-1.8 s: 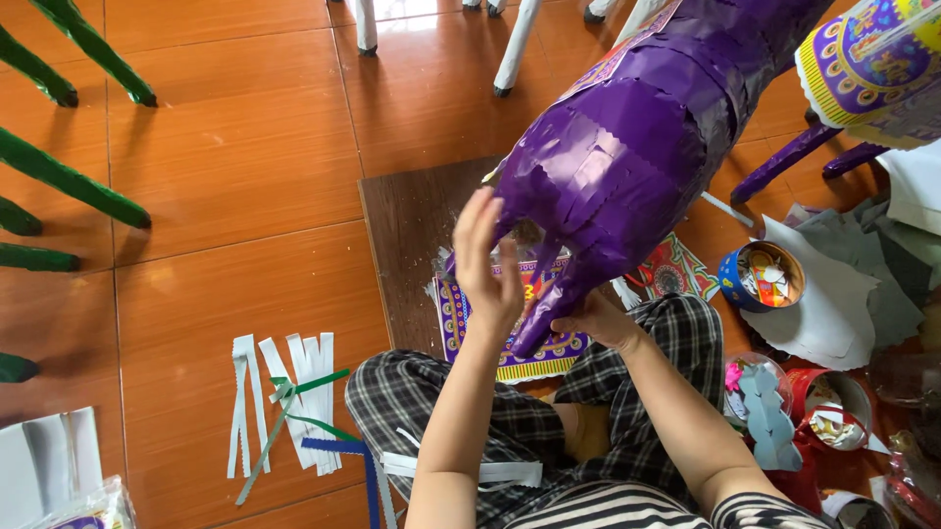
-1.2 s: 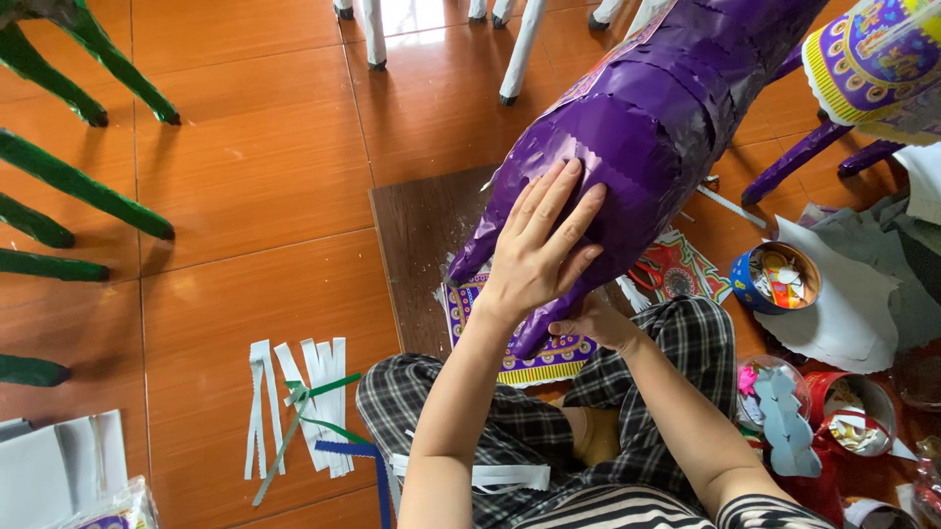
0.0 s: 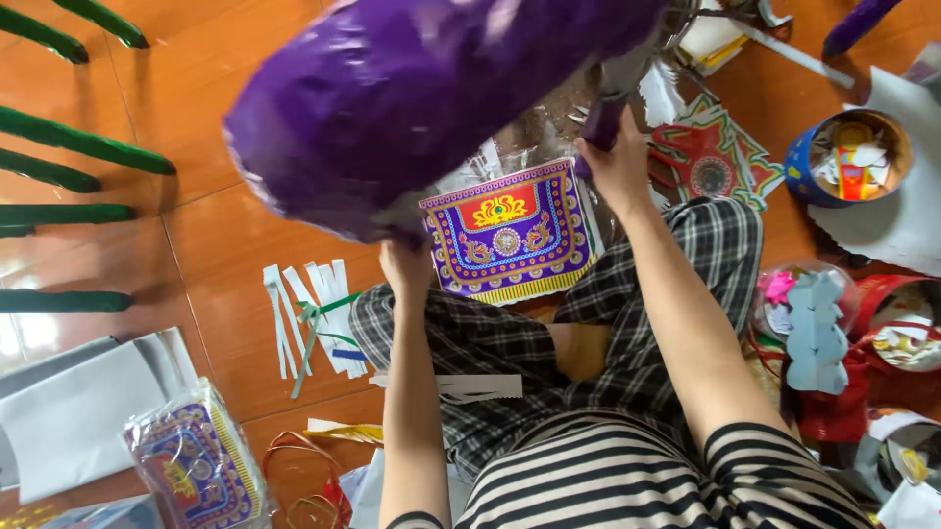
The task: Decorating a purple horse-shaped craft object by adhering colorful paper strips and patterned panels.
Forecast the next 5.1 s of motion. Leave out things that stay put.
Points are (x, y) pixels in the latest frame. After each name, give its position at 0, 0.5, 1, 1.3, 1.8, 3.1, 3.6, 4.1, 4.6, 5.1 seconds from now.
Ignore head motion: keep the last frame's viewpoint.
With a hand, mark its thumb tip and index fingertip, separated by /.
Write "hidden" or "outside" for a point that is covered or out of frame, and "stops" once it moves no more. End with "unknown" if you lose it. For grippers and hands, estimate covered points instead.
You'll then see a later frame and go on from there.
purple paper horse: (426, 88) (347, 73) (528, 62) stops
grey-blue scalloped paper cutout: (816, 331) (816, 331) (816, 331) (816, 331) (816, 331) (816, 331) (816, 331) (816, 331) (816, 331) (794, 284)
thin glue brush: hidden hidden hidden hidden hidden (528, 293) (500, 213) (649, 72) hidden hidden
left hand: (432, 241)/(416, 247) (401, 193)/(385, 185) (397, 247)/(395, 236) (414, 273)/(412, 253) (464, 255)/(465, 215) (452, 244)/(455, 213) (460, 238)/(463, 211) (490, 249)/(470, 200) (467, 218)/(448, 188) (450, 233)/(442, 222)
right hand: (567, 141)/(592, 114) (552, 104)/(578, 70) unknown

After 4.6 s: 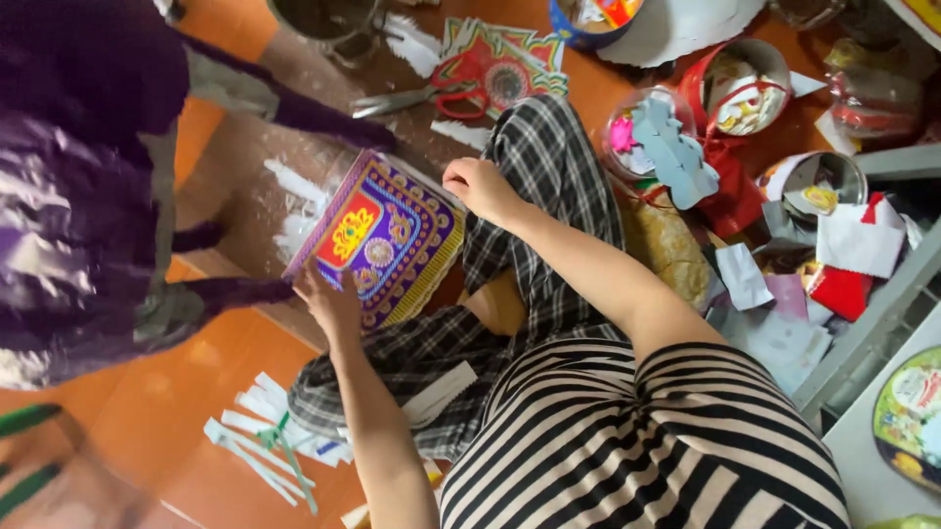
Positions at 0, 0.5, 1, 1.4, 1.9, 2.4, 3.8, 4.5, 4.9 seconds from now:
purple patterned panel with yellow fringe: (376, 244) (376, 244) (376, 244) (376, 244) (376, 244) (376, 244) (376, 244) (400, 267) (391, 288)
grey-blue scalloped paper cutout: (673, 151) (683, 149) (677, 152) (683, 161) (679, 165) (445, 256) (388, 264) (401, 270) (399, 274)
left hand: (349, 268)/(313, 253) (335, 294)/(325, 288) (332, 294)/(325, 288) (333, 294)/(328, 287) (333, 295)/(328, 288) (377, 277)/(380, 275) (410, 251)/(373, 230) (370, 243)/(350, 227) (371, 263)/(371, 255)
right hand: (443, 178)/(441, 176) (641, 160)/(654, 159) (672, 202)/(689, 188) (687, 202)/(692, 200) (683, 191)/(692, 192) (456, 243)/(443, 207) (441, 313)/(414, 303) (398, 202)/(407, 197) (414, 271)/(411, 273)

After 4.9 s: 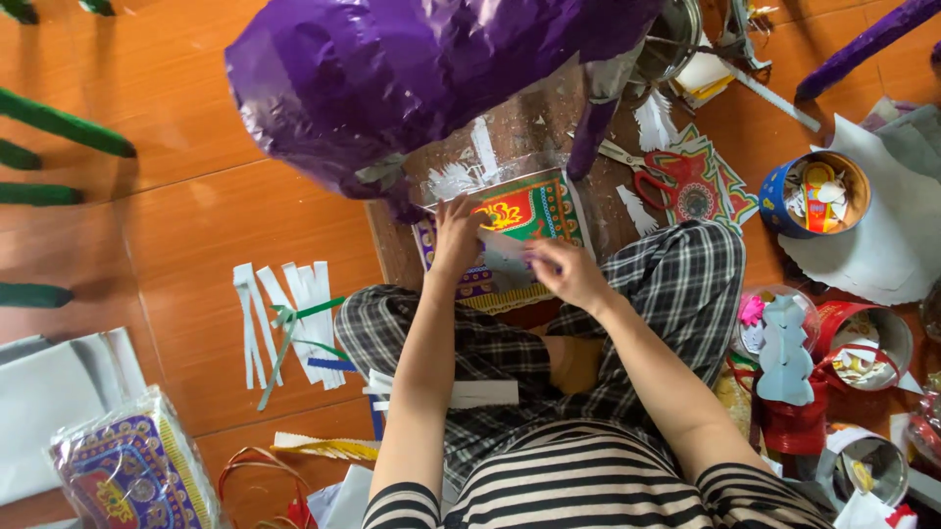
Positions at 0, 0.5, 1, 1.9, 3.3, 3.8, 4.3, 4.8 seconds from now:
purple patterned panel with yellow fringe: (485, 264) (547, 202) (482, 162) (475, 145) (451, 120) stops
grey-blue scalloped paper cutout: (504, 257) (540, 212) (465, 184) (455, 181) (475, 143) stops
red patterned paper cutout with white back: (694, 191) (694, 191) (694, 191) (694, 191) (694, 191) (694, 191) (694, 191) (673, 189)
left hand: (484, 234)/(491, 227) (428, 227)/(420, 218) (309, 182)/(305, 188) (418, 84)/(341, 11) (379, 100)/outside (261, 160)/(215, 111) (463, 251)/(465, 240) (460, 249)/(458, 239)
right hand: (532, 261)/(528, 260) (652, 159)/(655, 146) (593, 91)/(602, 106) (573, 73)/(589, 84) (681, 78)/(734, 5) (765, 275)/(771, 259) (708, 200)/(709, 195) (695, 191)/(703, 189)

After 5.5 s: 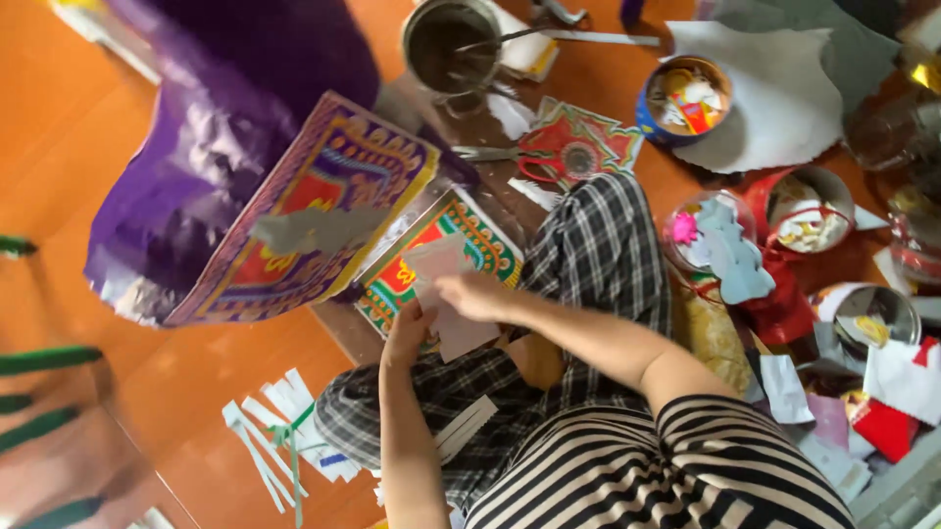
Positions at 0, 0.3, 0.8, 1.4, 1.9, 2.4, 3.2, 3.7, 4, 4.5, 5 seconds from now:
purple paper horse: (221, 154) (221, 154) (176, 166) (199, 185) (162, 221) (119, 368) stops
thin glue brush: (471, 122) (470, 129) (470, 142) (452, 96) (486, 158) (488, 156) (480, 297) (388, 291) (450, 322) (480, 325) (447, 287)
red patterned paper cutout with white back: (456, 294) (423, 290) (415, 292) (415, 292) (415, 292) (415, 292) (412, 292) (406, 300) (409, 295) (409, 296) (425, 294)
left hand: (442, 319)/(438, 303) (405, 303)/(408, 300) (385, 303)/(346, 309) (362, 301)/(343, 309) (327, 310)/(307, 311) (394, 306)/(385, 312) (422, 323)/(395, 292) (403, 322)/(397, 297) (402, 316)/(401, 294) (421, 319)/(413, 299) (493, 345)/(476, 323)
right hand: (442, 289)/(437, 279) (470, 120)/(470, 106) (490, 161)/(482, 145) (473, 148)/(460, 111) (418, 190)/(423, 163) (501, 158)/(499, 145) (504, 314)/(485, 297) (437, 306)/(409, 292) (493, 326)/(475, 326) (523, 330)/(507, 334) (484, 297)/(468, 302)

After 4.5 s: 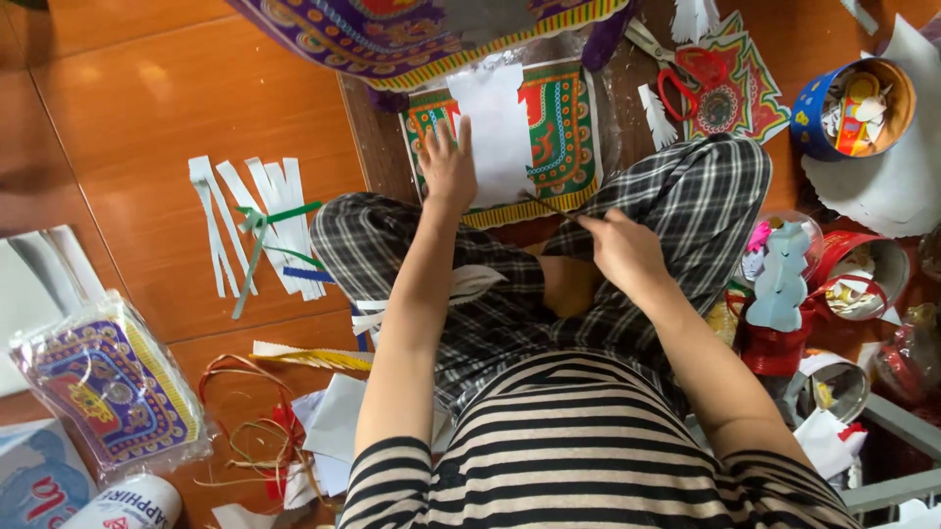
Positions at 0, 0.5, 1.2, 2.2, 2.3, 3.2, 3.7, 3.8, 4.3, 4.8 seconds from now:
thin glue brush: (553, 207) (544, 149) (519, 124) (569, 114) (583, 100) hidden hidden hidden hidden hidden
red patterned paper cutout with white back: (493, 135) (506, 143) (505, 137) (505, 145) (508, 139) (522, 248) (336, 261) (199, 133) outside outside
left hand: (480, 167)/(481, 141) (534, 232)/(528, 202) (543, 241)/(535, 209) (539, 241)/(537, 207) (536, 233)/(539, 199) (489, 181)/(449, 133) (343, 61)/(324, 52) outside outside outside
right hand: (596, 235)/(575, 230) (576, 182)/(554, 178) (554, 159)/(539, 143) (587, 138)/(586, 123) (612, 146)/(614, 133) (549, 161)/(556, 138) outside outside outside outside

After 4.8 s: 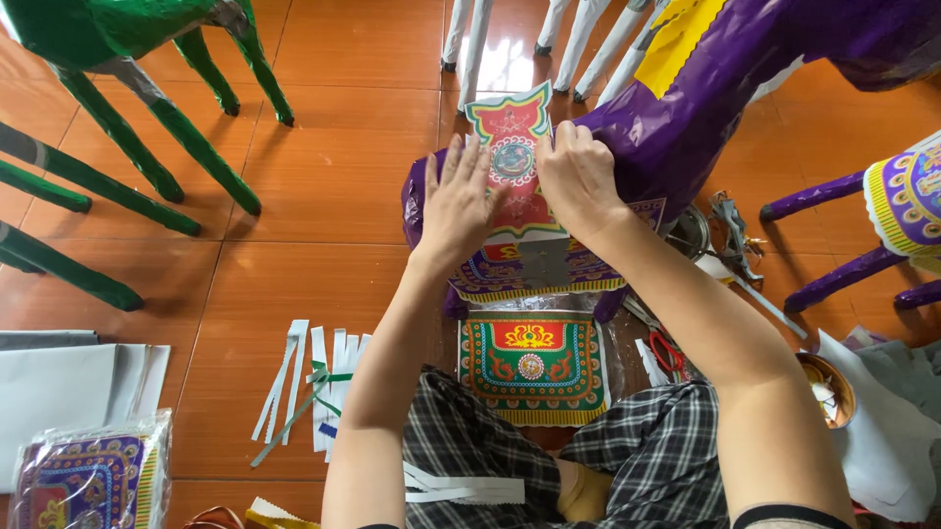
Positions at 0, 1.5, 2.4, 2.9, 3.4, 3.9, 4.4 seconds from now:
red patterned paper cutout with white back: (513, 159) (526, 165) hidden hidden (464, 207) stops
white fringed paper strip: hidden hidden hidden (293, 403) (320, 376) (323, 384) (306, 368)
left hand: (508, 180)/(484, 146) (516, 227)/(477, 144) (361, 270)/(361, 278) (334, 374)/(335, 371) (345, 354)/(335, 350) (341, 363)/(333, 351) (325, 339)/(321, 325)
right hand: (547, 152)/(548, 142) (499, 123)/(522, 122) (594, 304)/(564, 280) (521, 450)/(504, 432) (542, 441)/(532, 425) stops

